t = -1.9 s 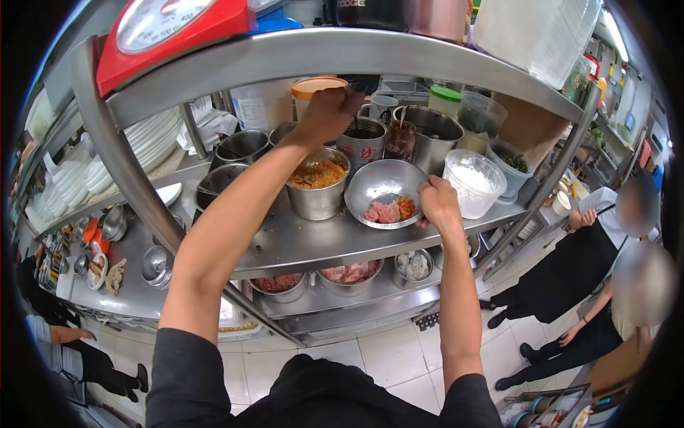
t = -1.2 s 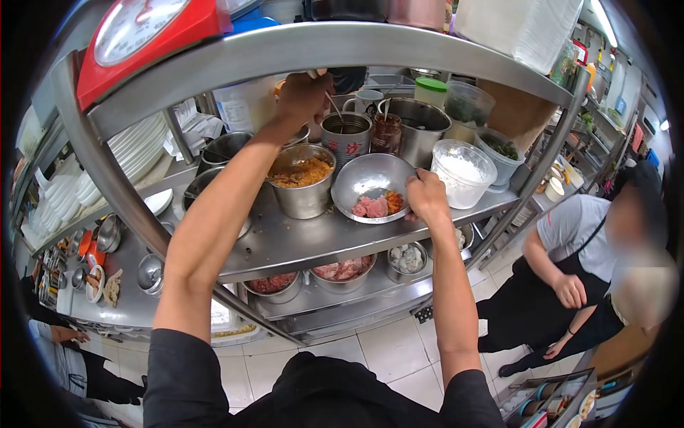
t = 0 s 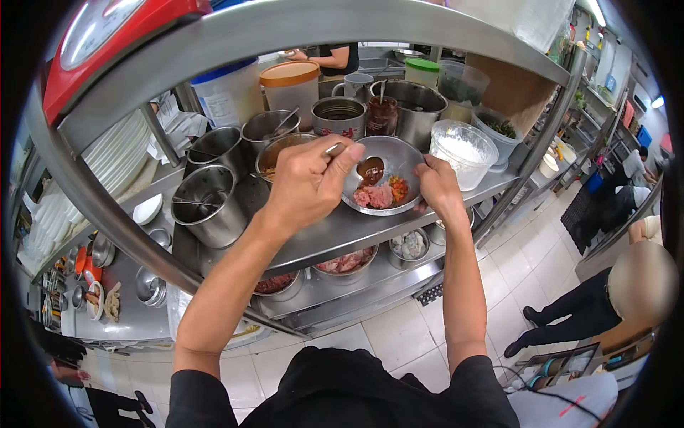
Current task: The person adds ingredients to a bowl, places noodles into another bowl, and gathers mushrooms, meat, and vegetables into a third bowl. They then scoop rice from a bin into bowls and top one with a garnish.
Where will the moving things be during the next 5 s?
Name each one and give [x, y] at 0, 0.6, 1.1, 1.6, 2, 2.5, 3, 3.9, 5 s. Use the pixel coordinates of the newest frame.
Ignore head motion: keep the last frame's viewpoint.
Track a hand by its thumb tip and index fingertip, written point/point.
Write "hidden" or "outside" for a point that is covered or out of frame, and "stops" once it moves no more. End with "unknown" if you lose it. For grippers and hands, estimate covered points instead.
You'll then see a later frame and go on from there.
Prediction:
steel bowl with minced meat and seasonings: [383, 175] [382, 171] [449, 164] [499, 138] [505, 143] [503, 127] [478, 116] [468, 119] [199, 381]
long metal sauce spoon: [351, 159] [291, 125] [353, 93] [403, 72] [403, 72] [403, 72] [403, 72] hidden hidden
long metal spoon with dark sauce: hidden hidden hidden hidden hidden [428, 94] [431, 77] [448, 89] hidden
left hand: [357, 144]/[353, 152] [278, 102]/[294, 119] [278, 72]/[285, 74] [427, 105]/[411, 107] [425, 90]/[420, 94] [421, 83]/[420, 89] [410, 69]/[413, 74] [435, 100]/[431, 99] [189, 396]/[191, 399]
right hand: [421, 166]/[421, 157] [424, 155]/[423, 148] [486, 145]/[478, 140] [530, 128]/[521, 126] [533, 132]/[523, 129] [530, 121]/[521, 119] [508, 106]/[504, 114] [497, 110]/[492, 116] [210, 364]/[211, 355]

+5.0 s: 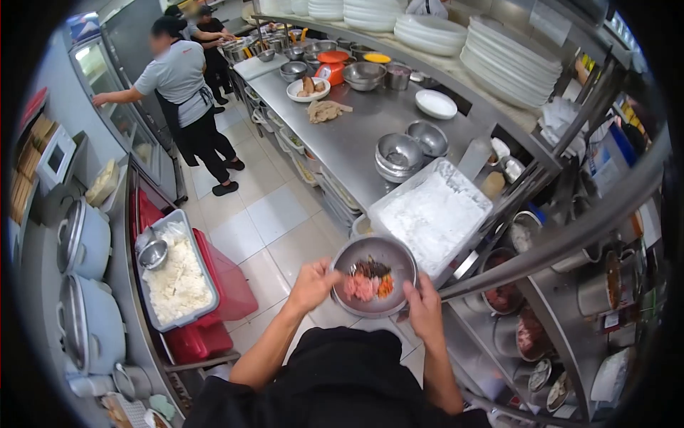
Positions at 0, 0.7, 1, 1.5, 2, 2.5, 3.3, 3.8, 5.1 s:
steel bowl with minced meat and seasonings: [373, 276] [336, 135] [334, 112] [319, 97] [318, 104] [318, 107] [366, 108] [394, 106] [380, 103]
white squarish serving dish: hidden outside outside outside outside outside [297, 28] [378, 111] [382, 120]
left hand: [344, 271]/[341, 274] [316, 131]/[315, 132] [286, 61]/[282, 64] outside outside outside [293, 29]/[289, 21] [368, 121]/[374, 116] [292, 55]/[292, 62]
right hand: [406, 283]/[408, 275] [344, 139]/[344, 144] [339, 116]/[339, 120] [318, 101]/[320, 105] [312, 110]/[318, 113] [311, 114]/[317, 116] [361, 118]/[360, 123] [393, 112]/[389, 117] [311, 105]/[320, 105]

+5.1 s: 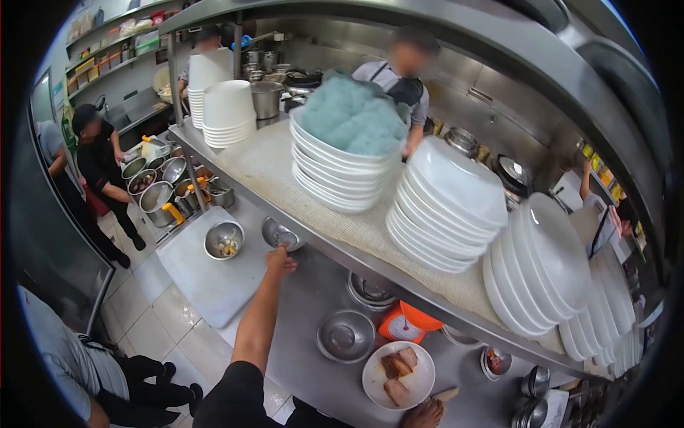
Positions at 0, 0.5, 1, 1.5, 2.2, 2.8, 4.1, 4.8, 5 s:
large empty steel bowl: [282, 233] [273, 267] [262, 313] [299, 338] [440, 409] [427, 411] [377, 398] [430, 404] [460, 412]
beige wiping cloth: [440, 398] [441, 400] [441, 403] [442, 405] [477, 418] outside [475, 419] [485, 412] [499, 419]

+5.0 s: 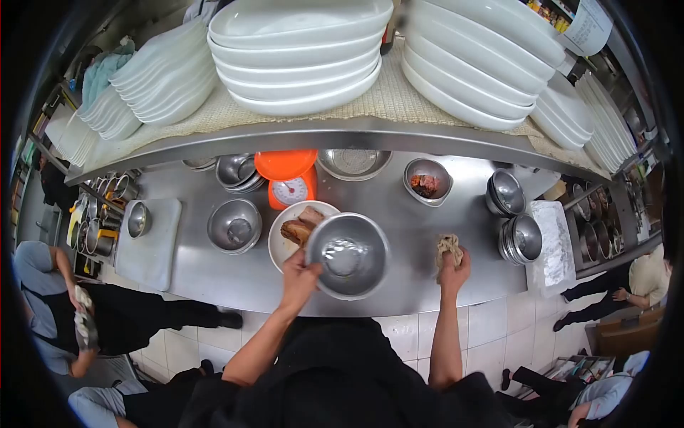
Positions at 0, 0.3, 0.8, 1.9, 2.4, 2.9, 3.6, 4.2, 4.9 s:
large empty steel bowl: [347, 256] [426, 276] [373, 224] [305, 229] [361, 279] [278, 299] [209, 270] [202, 268] [202, 268]
beige wiping cloth: [448, 253] [413, 262] [429, 299] [398, 250] [420, 253] [446, 249] hidden hidden hidden
small steel mixing bowl: [235, 226] [235, 226] [235, 226] [235, 226] [235, 226] [235, 226] [230, 227] [185, 350] outside
left hand: [319, 263]/[321, 260] [397, 271]/[403, 267] [343, 233]/[348, 222] [274, 245]/[275, 225] [327, 292]/[327, 278] [265, 324]/[258, 314] [209, 288]/[211, 290] [187, 371]/[202, 368] outside
right hand: [447, 251]/[454, 243] [402, 274]/[417, 252] [430, 291]/[429, 283] [388, 255]/[402, 249] [413, 259]/[427, 244] [439, 247]/[457, 236] [241, 247]/[244, 240] [211, 354]/[203, 352] outside

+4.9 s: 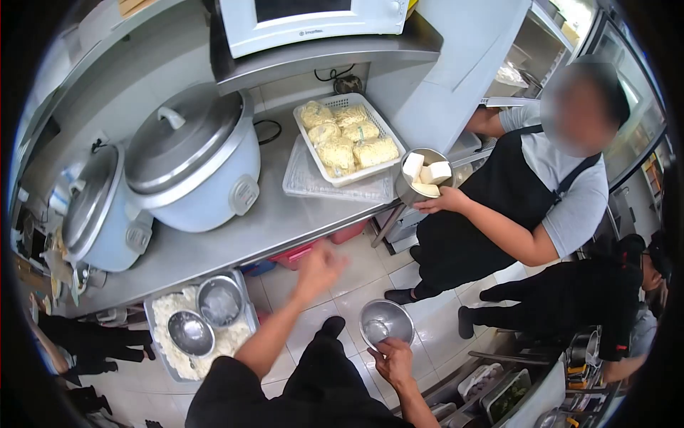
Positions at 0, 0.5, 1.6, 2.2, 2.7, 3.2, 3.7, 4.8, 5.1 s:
small steel mixing bowl: [386, 326] [422, 352] outside stops
bundle of yellow noodles: [336, 153] [340, 145] [536, 402] [542, 427] [545, 420] [546, 421] [546, 425] [542, 422] [539, 423]
clear plastic noodle bag: [336, 153] [340, 145] [535, 401] [543, 427] [545, 420] [545, 420] [546, 426] [540, 422] [538, 423]
left hand: [346, 258]/[332, 255] [335, 156]/[341, 134] [541, 400]/[541, 394] [552, 419]/[548, 419] [547, 419]/[546, 423] [546, 416]/[547, 416] [545, 420]/[549, 413] [543, 419]/[545, 414] [541, 421]/[543, 413]
right hand: [371, 347]/[375, 345] [401, 366]/[408, 367] [537, 425]/[541, 425] outside [549, 427]/[540, 425] [553, 421]/[545, 422] [554, 423]/outside [541, 425]/outside [540, 426]/outside

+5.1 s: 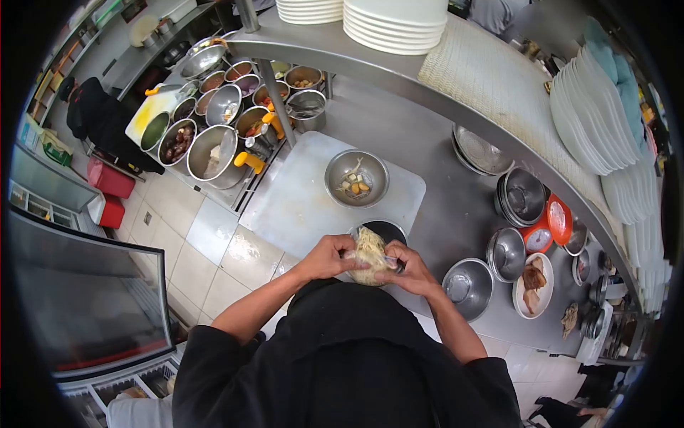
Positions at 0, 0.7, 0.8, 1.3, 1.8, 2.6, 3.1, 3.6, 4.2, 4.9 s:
small steel mixing bowl: [381, 240] [372, 245] [373, 246] [375, 239] [377, 234] [384, 228] [384, 228] [382, 234] [373, 203] [361, 190]
bundle of yellow noodles: [369, 257] [376, 240] [378, 242] [380, 234] [371, 229] [380, 223] [380, 223] [379, 230] [371, 199] [360, 188]
clear plastic noodle bag: [370, 262] [366, 239] [367, 238] [398, 231] [417, 209] [256, 176] [217, 145] [217, 151] stops
small steel bowl with garlic and ginger: [356, 178] [356, 178] [356, 178] [356, 178] [356, 178] [356, 178] [356, 178] [365, 147] [366, 125] [368, 101]
left hand: [365, 262]/[347, 258] [359, 236]/[347, 238] [361, 237]/[351, 235] [349, 248]/[347, 236] [359, 242]/[363, 240] [248, 182]/[245, 168] [219, 146]/[212, 141] [347, 158]/[350, 159] [349, 113]/[351, 120] [330, 176]/[338, 178]
right hand: [377, 266]/[391, 262] [385, 244]/[394, 240] [389, 239]/[397, 235] [418, 221]/[412, 222] [430, 193]/[425, 198] [340, 210]/[351, 199] [412, 239]/[425, 231] [394, 257]/[398, 252] [383, 221]/[387, 220] [449, 289]/[452, 291]

